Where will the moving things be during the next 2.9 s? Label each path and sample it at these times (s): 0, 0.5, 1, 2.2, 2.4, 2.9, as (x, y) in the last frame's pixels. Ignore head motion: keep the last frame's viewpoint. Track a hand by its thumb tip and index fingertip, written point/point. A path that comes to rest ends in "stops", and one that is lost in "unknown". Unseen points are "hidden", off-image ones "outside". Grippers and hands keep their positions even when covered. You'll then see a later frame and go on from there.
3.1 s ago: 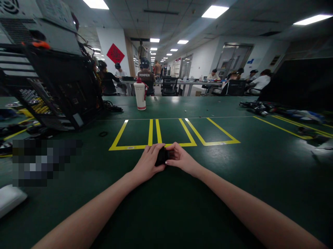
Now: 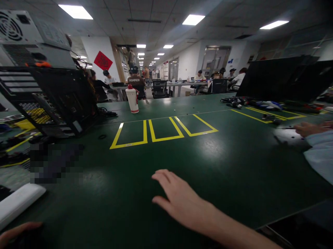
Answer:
right hand: (153, 201)/(150, 176) (169, 146)/(170, 141) (163, 148)/(161, 145) stops

